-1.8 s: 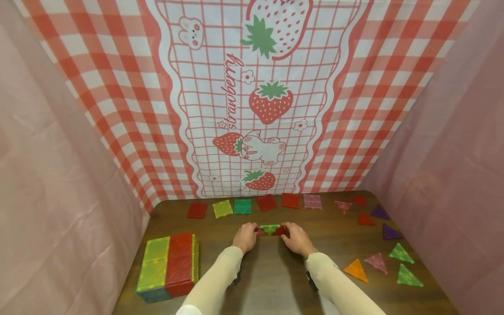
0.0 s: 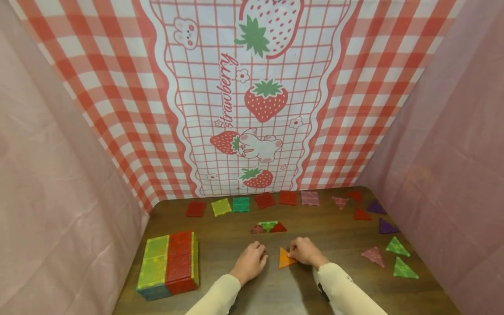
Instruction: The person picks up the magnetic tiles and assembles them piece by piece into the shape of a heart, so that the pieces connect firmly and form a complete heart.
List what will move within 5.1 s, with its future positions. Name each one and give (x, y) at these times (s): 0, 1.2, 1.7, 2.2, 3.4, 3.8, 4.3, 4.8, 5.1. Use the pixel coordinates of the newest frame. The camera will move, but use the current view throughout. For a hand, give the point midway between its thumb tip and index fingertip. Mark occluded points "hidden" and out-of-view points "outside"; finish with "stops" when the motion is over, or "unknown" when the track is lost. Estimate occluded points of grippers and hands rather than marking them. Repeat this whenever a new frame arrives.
orange triangle tile: (285, 259) (265, 257) (265, 257) (265, 257) (268, 260) stops
pink triangle tile: (373, 255) (368, 255) (347, 247) (304, 247) (270, 251) stops
green triangle tile: (397, 247) (397, 247) (397, 247) (397, 247) (397, 247) (397, 247) (397, 247) (383, 244) (332, 241)
right hand: (294, 253) (371, 258) (355, 251) (312, 245) (279, 250) (285, 252) (358, 240) (381, 251) (339, 246)

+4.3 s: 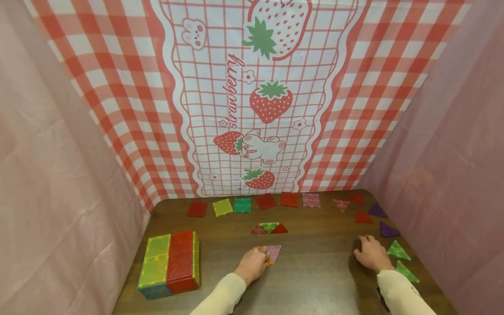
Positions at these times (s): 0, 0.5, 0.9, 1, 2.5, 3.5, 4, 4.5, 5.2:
orange triangle tile: (269, 262) (268, 261) (269, 261) (269, 261) (263, 257) (263, 240) stops
pink triangle tile: (273, 251) (273, 251) (273, 251) (273, 251) (272, 251) (272, 237) stops
green triangle tile: (398, 250) (385, 247) (334, 243) (319, 244) (283, 256) (281, 239) stops
left hand: (272, 261) (272, 261) (272, 262) (272, 262) (265, 256) (265, 235) (261, 239) stops
right hand: (359, 242) (382, 254) (340, 248) (326, 249) (287, 255) (286, 236) (286, 237) (288, 238) (373, 248)

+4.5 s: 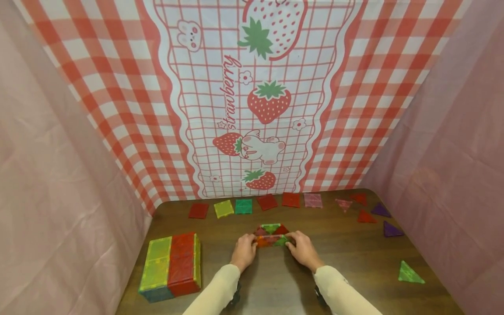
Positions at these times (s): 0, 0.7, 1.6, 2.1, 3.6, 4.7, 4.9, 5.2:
green triangle tile: (409, 274) hidden (352, 263) (295, 267) (267, 272) stops
red triangle tile: (365, 218) (365, 218) (365, 218) (365, 218) (365, 218) (350, 225) (339, 235) (325, 244)
right hand: (290, 239) (376, 249) (360, 260) (303, 263) unknown

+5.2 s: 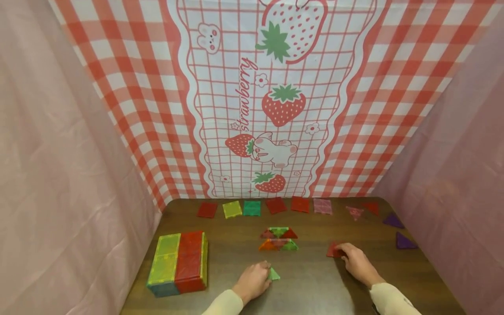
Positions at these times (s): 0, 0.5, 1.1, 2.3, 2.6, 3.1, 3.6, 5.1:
red triangle tile: (334, 251) (301, 264) (286, 267) stops
purple triangle tile: (404, 242) (404, 242) (404, 242) (404, 242) (404, 242) (404, 241) (390, 244) (300, 272)
left hand: (273, 277) (278, 278) (283, 278) stops
right hand: (341, 253) (309, 269) (295, 271) (354, 248) (387, 239) (389, 247) (388, 248) (302, 272)

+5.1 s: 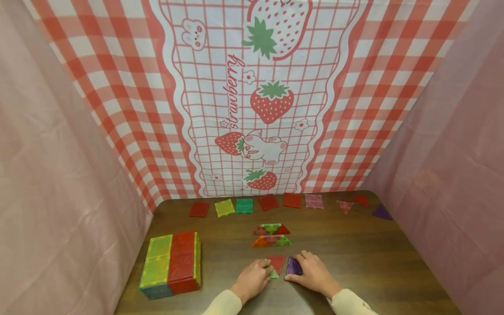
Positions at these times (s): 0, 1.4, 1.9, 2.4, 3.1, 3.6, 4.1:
green triangle tile: (273, 274) (268, 269) (265, 257) stops
purple triangle tile: (293, 267) (288, 268) (286, 256) stops
left hand: (277, 272) (270, 266) (267, 255) (265, 256) stops
right hand: (295, 267) (289, 263) (288, 254) (289, 255) (334, 225) (346, 213) (343, 219)

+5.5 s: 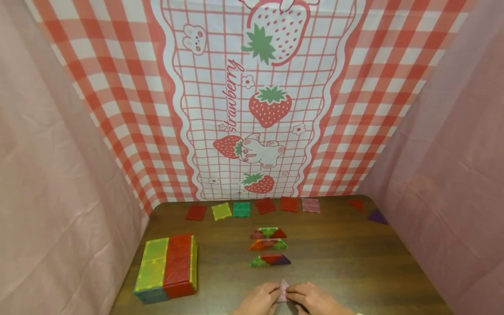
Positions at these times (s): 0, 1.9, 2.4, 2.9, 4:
pink triangle tile: (283, 291) hidden hidden (270, 299) (268, 295)
red triangle tile: (358, 205) (354, 203) (344, 227) (332, 251) (279, 286)
right hand: (294, 296) (352, 213) (346, 236) (336, 260) (286, 290)

